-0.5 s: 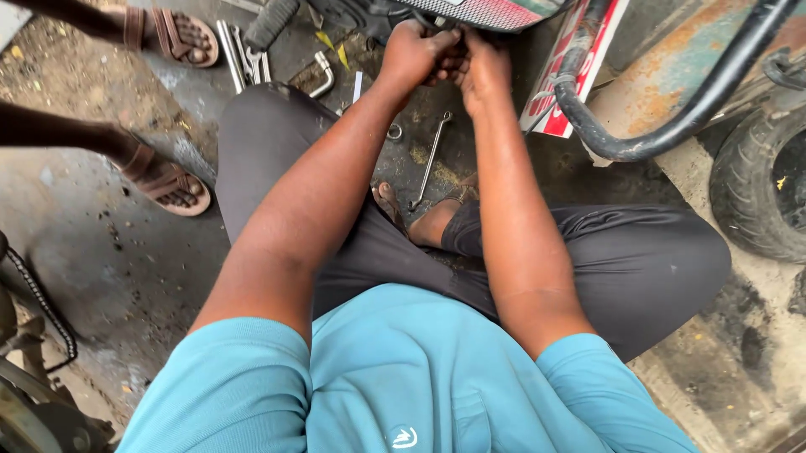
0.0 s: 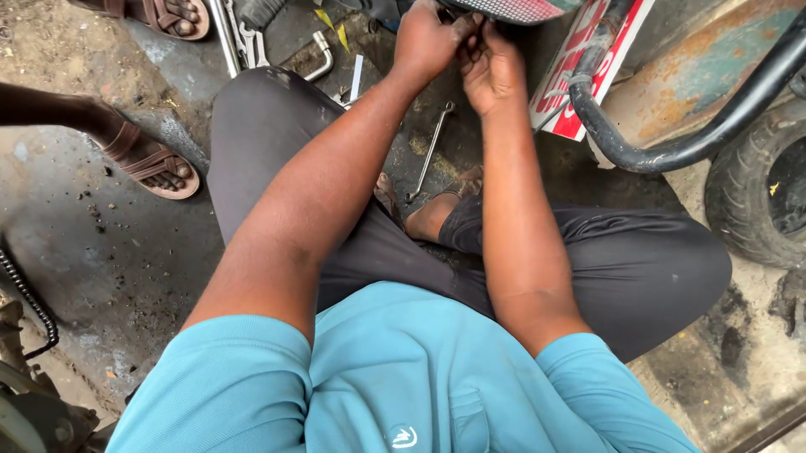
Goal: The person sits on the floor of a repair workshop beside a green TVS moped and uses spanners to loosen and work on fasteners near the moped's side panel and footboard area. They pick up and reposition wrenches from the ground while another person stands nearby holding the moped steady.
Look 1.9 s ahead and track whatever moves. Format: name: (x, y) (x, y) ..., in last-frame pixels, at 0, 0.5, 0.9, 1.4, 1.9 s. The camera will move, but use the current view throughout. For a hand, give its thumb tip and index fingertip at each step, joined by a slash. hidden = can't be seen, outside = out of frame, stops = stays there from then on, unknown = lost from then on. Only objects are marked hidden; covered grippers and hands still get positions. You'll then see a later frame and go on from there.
left hand: (476, 20)/(456, 20) (474, 13)/(453, 20) (476, 14)/(457, 18) (479, 8)/(453, 12) (473, 2)/(459, 16)
right hand: (485, 24)/(478, 24) (487, 20)/(481, 20) (490, 24)/(486, 14) (488, 22)/(487, 9) (490, 13)/(473, 18)

